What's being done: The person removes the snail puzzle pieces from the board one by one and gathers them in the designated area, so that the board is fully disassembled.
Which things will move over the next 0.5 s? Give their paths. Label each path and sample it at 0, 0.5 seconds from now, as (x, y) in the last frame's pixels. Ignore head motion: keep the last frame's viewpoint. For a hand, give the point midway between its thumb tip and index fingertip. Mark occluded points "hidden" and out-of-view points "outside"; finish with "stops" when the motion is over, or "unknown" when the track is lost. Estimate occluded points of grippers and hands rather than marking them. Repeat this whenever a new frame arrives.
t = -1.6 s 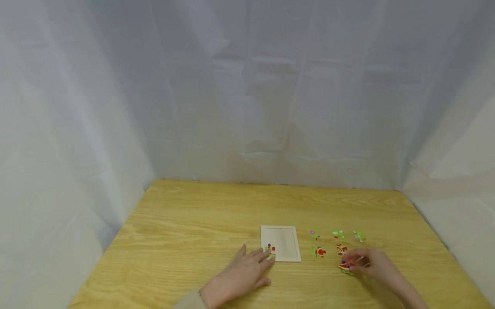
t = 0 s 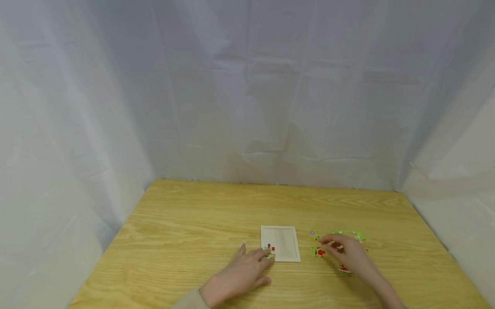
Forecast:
right hand: (311, 240) (283, 231)

